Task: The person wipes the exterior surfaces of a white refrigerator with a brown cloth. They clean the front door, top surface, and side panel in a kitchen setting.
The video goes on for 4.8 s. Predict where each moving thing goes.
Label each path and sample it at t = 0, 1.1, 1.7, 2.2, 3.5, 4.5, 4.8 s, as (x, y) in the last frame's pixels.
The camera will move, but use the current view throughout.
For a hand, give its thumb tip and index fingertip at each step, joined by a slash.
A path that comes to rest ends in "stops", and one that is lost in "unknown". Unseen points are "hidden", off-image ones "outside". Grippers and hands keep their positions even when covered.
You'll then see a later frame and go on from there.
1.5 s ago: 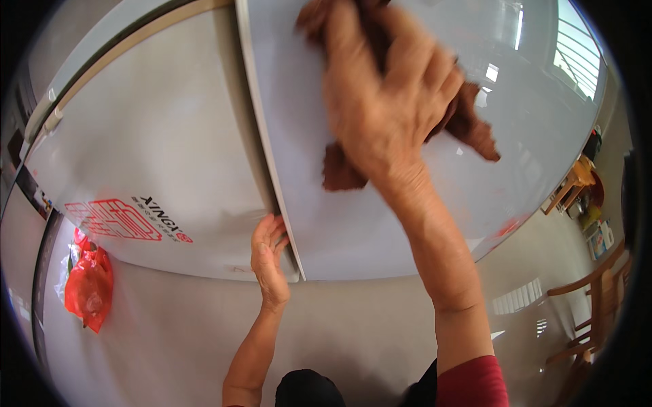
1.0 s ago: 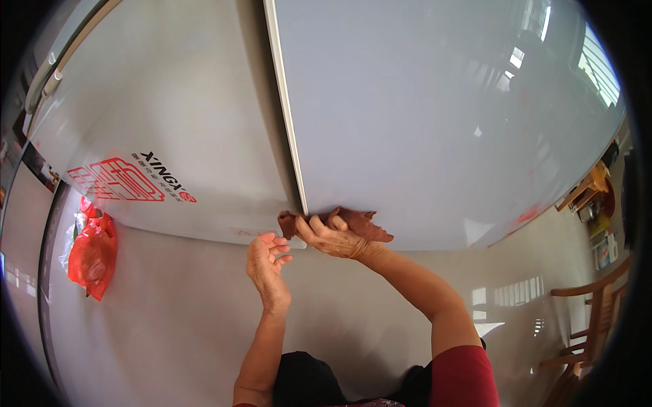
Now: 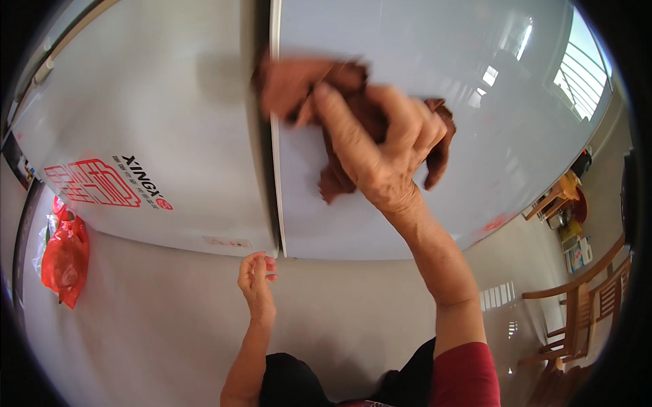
brown cloth: (351, 114) (449, 245) (284, 247) (279, 267) (178, 43) (187, 219) (177, 154)
left hand: (260, 258)/(266, 256) (279, 263)/(282, 260) (304, 268)/(297, 246) (245, 269)/(258, 262) (245, 37)/(222, 28) (194, 195)/(185, 199) (242, 144)/(223, 147)
right hand: (339, 125)/(325, 100) (431, 255)/(426, 249) (293, 246)/(281, 227) (292, 225)/(290, 226) (377, 149)/(357, 133) stops

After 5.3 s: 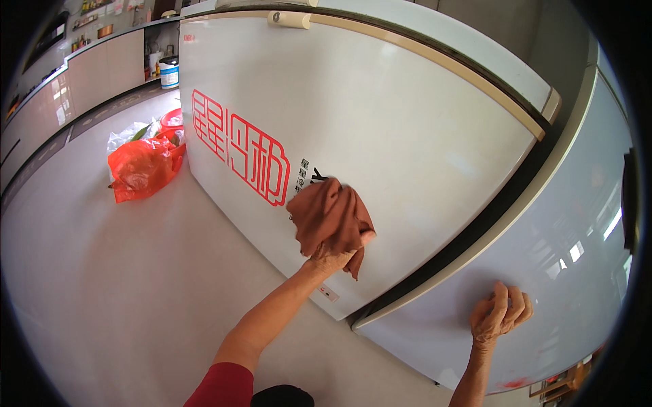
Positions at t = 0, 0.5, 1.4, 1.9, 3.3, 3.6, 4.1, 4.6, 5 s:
brown cloth: (332, 219) (329, 220) (326, 222) (335, 212) (399, 247) (363, 274) (298, 249) (324, 270) (343, 311)
left hand: (367, 236)/(355, 221) (371, 244)/(349, 221) (376, 243)/(357, 225) (382, 253)/(386, 230) (415, 267)/(410, 264) (382, 274)/(371, 271) (302, 241)/(292, 234) (354, 269)/(340, 260) (371, 328)/(360, 307)
right hand: (498, 299)/(500, 283) (498, 299)/(500, 283) (497, 299)/(501, 283) (499, 299)/(499, 283) (502, 301)/(501, 285) (502, 295)/(502, 281) (509, 296)/(510, 283) stops

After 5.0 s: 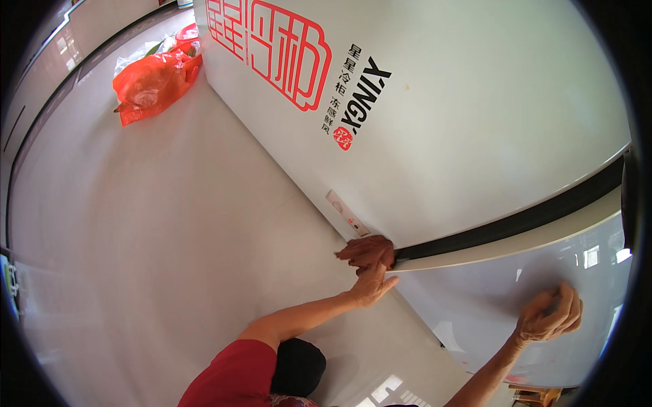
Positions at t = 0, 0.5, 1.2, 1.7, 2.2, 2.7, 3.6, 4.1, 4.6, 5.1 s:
brown cloth: (369, 251) (357, 253) (330, 220) (332, 229) (307, 198) (365, 120) outside (509, 3) outside outside
left hand: (396, 277)/(389, 250) (372, 265)/(371, 262) (332, 229)/(332, 223) (342, 232)/(323, 218) (315, 192)/(310, 184) (390, 153)/(389, 138) (470, 18)/outside (538, 34)/(527, 5) unknown
right hand: (561, 289)/(568, 281) (562, 291)/(569, 282) (566, 296)/(575, 288) (565, 293)/(573, 286) (563, 292)/(571, 284) (550, 298)/(558, 283) (565, 152)/(610, 142) (565, 154)/(601, 135) (552, 143)/(588, 117) (549, 128)/(592, 120)

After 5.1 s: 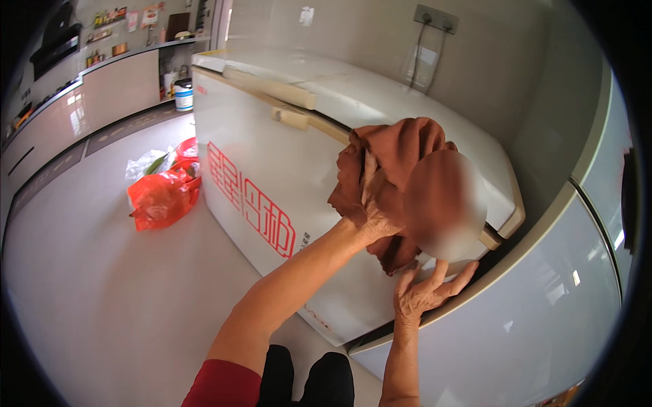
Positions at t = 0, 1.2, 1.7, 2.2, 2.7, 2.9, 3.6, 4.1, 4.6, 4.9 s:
brown cloth: (395, 183) (273, 140) (276, 125) (257, 112) (261, 115) (296, 151) (235, 172) (289, 193) (289, 181) (244, 126)
left hand: (426, 181)/(426, 156) (285, 121)/(286, 114) (305, 111)/(302, 108) (267, 99)/(263, 97) (273, 115)/(272, 112) (309, 164)/(306, 165) (247, 167)/(245, 163) (307, 212)/(302, 213) (297, 190)/(300, 173) (262, 126)/(255, 116)
right hand: (419, 263)/(447, 251) (426, 266)/(446, 251) (427, 270)/(444, 255) (432, 272)/(456, 257) (443, 274)/(469, 263) (440, 275)/(457, 260) (335, 220)/(336, 199) (330, 224)/(338, 208) (332, 228)/(340, 212) (332, 231)/(346, 216)

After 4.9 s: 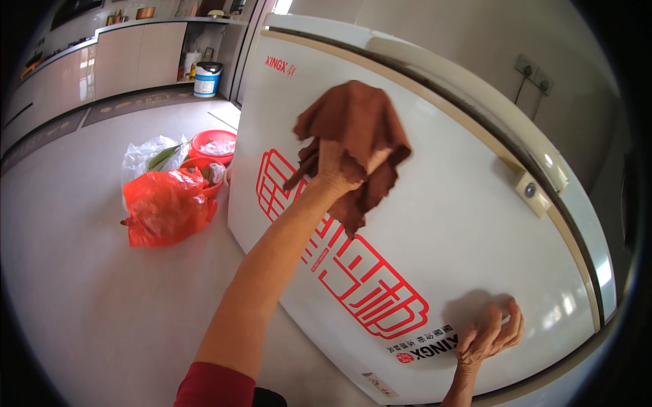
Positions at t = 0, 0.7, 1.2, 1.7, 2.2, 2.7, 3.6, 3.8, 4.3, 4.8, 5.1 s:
brown cloth: (351, 142) (317, 280) (275, 210) (367, 268) (329, 284) (266, 235) (338, 341) (301, 281) (303, 313) (342, 354) (278, 264)
left hand: (386, 151)/(372, 132) (330, 282)/(328, 274) (297, 216)/(294, 204) (404, 305)/(400, 296) (345, 293)/(342, 294) (284, 231)/(276, 221) (332, 312)/(335, 313) (302, 260)/(304, 264) (330, 310)/(324, 304) (331, 328)/(349, 331) (280, 245)/(279, 252)
right hand: (479, 322)/(498, 306) (484, 318)/(500, 301) (482, 319)/(500, 302) (480, 313)/(495, 298) (490, 309)/(502, 299) (497, 316)/(514, 301) (491, 307)/(507, 295) stops

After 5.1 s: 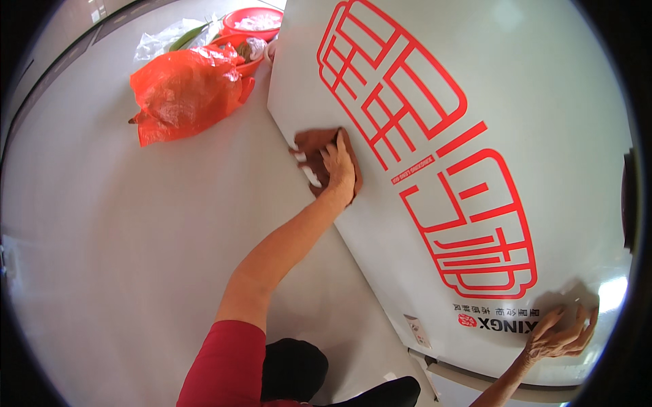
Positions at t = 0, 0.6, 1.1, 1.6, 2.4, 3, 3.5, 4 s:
brown cloth: (328, 161) (469, 170) (381, 8) (591, 87) outside (493, 25) outside outside
left hand: (335, 136)/(330, 144) (504, 190)/(500, 176) outside unknown
right hand: (569, 305)/(588, 301) (564, 311)/(587, 306) (583, 308)/(610, 299) unknown

